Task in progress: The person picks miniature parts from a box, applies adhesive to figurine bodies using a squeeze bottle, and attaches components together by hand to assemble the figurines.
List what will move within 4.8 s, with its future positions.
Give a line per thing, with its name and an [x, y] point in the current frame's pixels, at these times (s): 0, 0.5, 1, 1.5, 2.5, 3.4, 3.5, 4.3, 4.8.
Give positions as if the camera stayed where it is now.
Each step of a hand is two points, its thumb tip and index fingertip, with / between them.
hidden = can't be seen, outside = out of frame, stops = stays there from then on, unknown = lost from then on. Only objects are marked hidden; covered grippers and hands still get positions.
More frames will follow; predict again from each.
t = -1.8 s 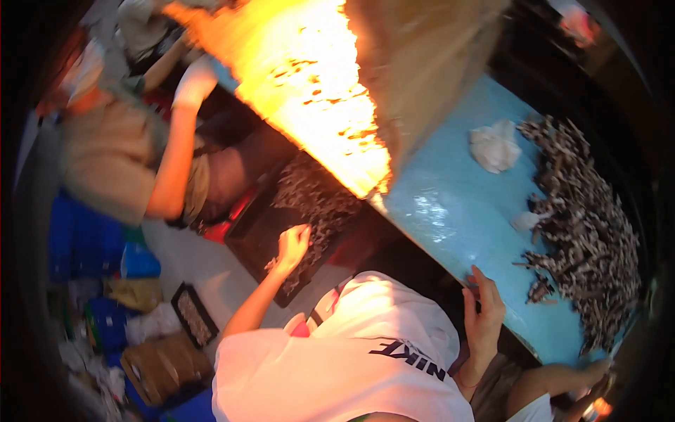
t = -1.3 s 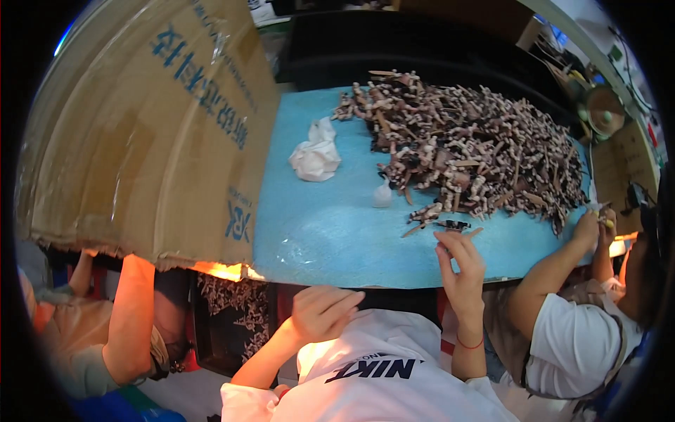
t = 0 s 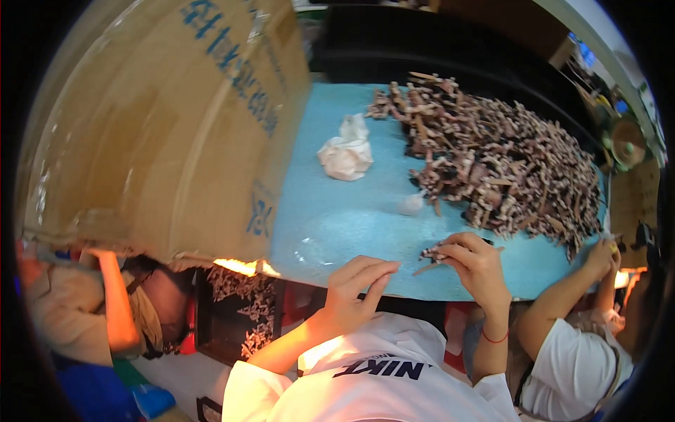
brown figurine with sword: [436, 254] [433, 253] [433, 253] [433, 253] [433, 253] [433, 253] [433, 253] [398, 292] [379, 278]
translucent glue squeeze bottle: [412, 205] [412, 205] [412, 205] [412, 205] [412, 205] [412, 205] [412, 205] [412, 205] [427, 218]
left hand: [385, 277]/[393, 267] [227, 259]/[228, 251] [216, 175]/[222, 176] [241, 156]/[241, 152] [240, 137]/[244, 132] [372, 268]/[384, 250] [373, 264]/[384, 250] [397, 303]/[407, 282] [377, 295]/[384, 271]
right hand: [447, 263]/[444, 252] [455, 250]/[453, 228] [449, 259]/[440, 249] [442, 263]/[430, 255] [430, 277]/[414, 268] [448, 270]/[453, 247] [441, 268]/[445, 246] [450, 248]/[449, 225] [419, 225]/[431, 213]

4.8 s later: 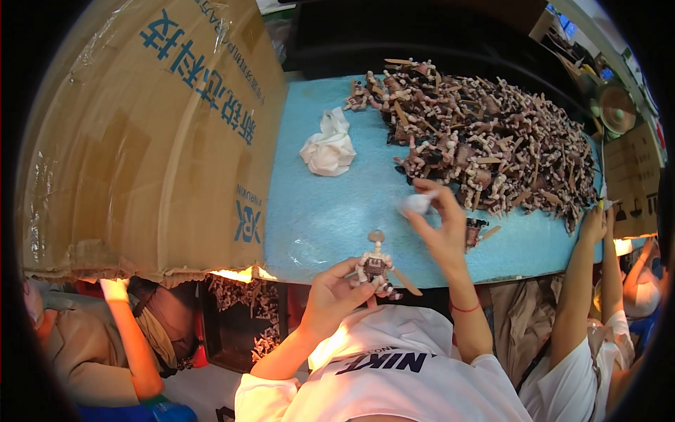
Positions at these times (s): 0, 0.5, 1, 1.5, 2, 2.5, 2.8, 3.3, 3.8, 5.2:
brown figurine with sword: [376, 270] [394, 265] [374, 246] [394, 266] [396, 257] [391, 261] [390, 262] [391, 263] [388, 266] [383, 273]
translucent glue squeeze bottle: [417, 205] [496, 285] [477, 268] [498, 279] [505, 288] [482, 308] stops
left hand: [374, 288]/[379, 264] [400, 278]/[387, 255] [395, 260]/[383, 241] [406, 282]/[392, 262] [407, 269]/[389, 248] [401, 270]/[383, 255] [400, 270]/[381, 254] [400, 272]/[382, 257] [398, 277]/[378, 261] [400, 288]/[377, 266]
right hand: [410, 213]/[421, 200] [485, 300]/[495, 274] [468, 277]/[466, 255] [512, 288]/[488, 272] [504, 303]/[505, 277] [460, 322]/[488, 291] [454, 335]/[485, 299] [455, 327]/[487, 296] [454, 337]/[482, 303] [451, 329]/[482, 297]

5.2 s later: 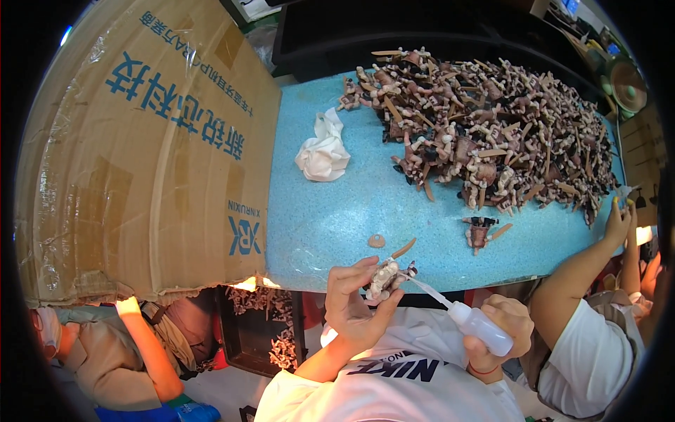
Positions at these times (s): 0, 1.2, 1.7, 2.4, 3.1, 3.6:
right hand: [448, 344]/[484, 310] [438, 356]/[480, 316] [440, 354]/[480, 320] [446, 350]/[484, 315] [444, 348]/[477, 319] [444, 344]/[479, 310]

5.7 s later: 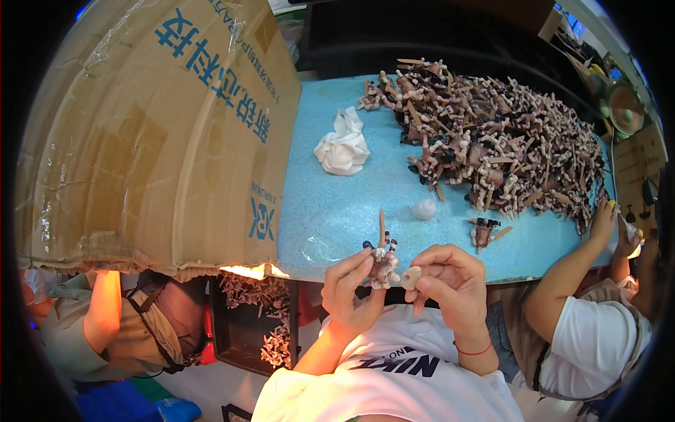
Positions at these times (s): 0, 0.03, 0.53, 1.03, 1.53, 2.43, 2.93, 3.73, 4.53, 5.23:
brown figurine with sword: [382, 266] [382, 266] [391, 270] [397, 269] [399, 273] [428, 284] [433, 288] [433, 287] [430, 286] [428, 280]
left hand: [379, 275]/[369, 260] [379, 275]/[369, 260] [382, 275]/[376, 262] [387, 277]/[382, 262] [387, 277]/[385, 262] [415, 304]/[430, 264] [426, 307]/[436, 269] [426, 307]/[434, 267] [424, 305]/[428, 265] [420, 303]/[426, 261]
right hand: [421, 284]/[414, 264] [421, 285]/[414, 265] [417, 276]/[419, 258] [417, 275]/[425, 256] [424, 285]/[427, 255] [439, 297]/[442, 260] [444, 302]/[444, 263] [444, 302]/[444, 258] [444, 301]/[437, 258] [444, 295]/[441, 248]

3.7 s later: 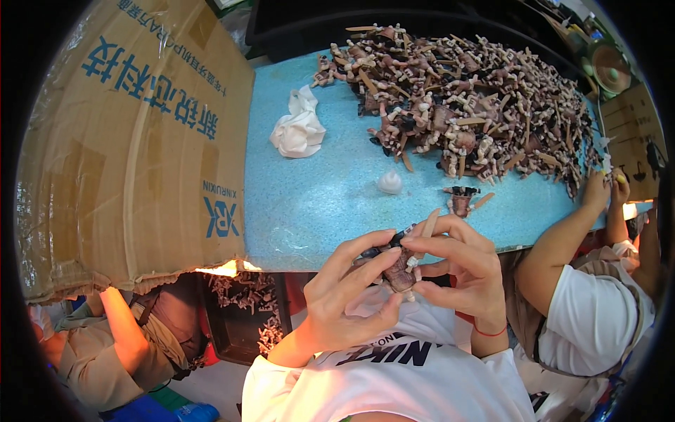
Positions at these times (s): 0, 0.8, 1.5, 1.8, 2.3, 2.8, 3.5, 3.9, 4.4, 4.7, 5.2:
brown figurine with sword: [400, 271] [397, 270] [395, 264] [390, 262] [392, 250] [391, 258] [393, 268] [390, 276] [398, 278] [404, 277] [414, 271]
left hand: [396, 292]/[397, 250] [395, 291]/[390, 248] [391, 288]/[390, 243] [392, 283]/[379, 231] [352, 249]/[397, 233] [339, 253]/[382, 239] [355, 267]/[404, 245] [401, 299]/[392, 245] [397, 294]/[401, 251] [403, 297]/[408, 256] [418, 294]/[416, 243]
right hand: [416, 287]/[408, 239] [416, 285]/[400, 239] [415, 278]/[404, 228] [413, 280]/[402, 231] [406, 272]/[421, 226] [405, 274]/[411, 238] [407, 279]/[412, 250] [413, 294]/[421, 244] [409, 295]/[405, 249] [415, 295]/[409, 253] [423, 285]/[425, 237]

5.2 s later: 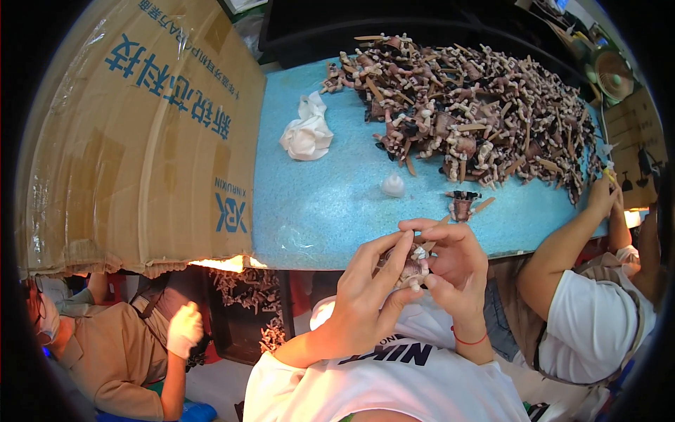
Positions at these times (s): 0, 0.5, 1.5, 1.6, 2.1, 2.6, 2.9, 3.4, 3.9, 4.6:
brown figurine with sword: [412, 268] [410, 266] [401, 273] [398, 271] [407, 277] [414, 279] [418, 278] [414, 277] [412, 274] [407, 284]
left hand: [417, 291]/[415, 240] [413, 292]/[418, 242] [405, 291]/[410, 248] [406, 292]/[406, 249] [374, 276]/[407, 255] [373, 266]/[414, 260] [378, 256]/[425, 262] [377, 253]/[423, 259] [378, 249]/[420, 255] [384, 293]/[419, 267]
right hand: [422, 281]/[424, 234] [424, 279]/[430, 229] [410, 296]/[427, 236] [407, 295]/[421, 234] [408, 305]/[442, 240] [410, 303]/[448, 239] [412, 295]/[454, 232] [414, 292]/[451, 228] [418, 285]/[449, 227] [417, 307]/[457, 254]

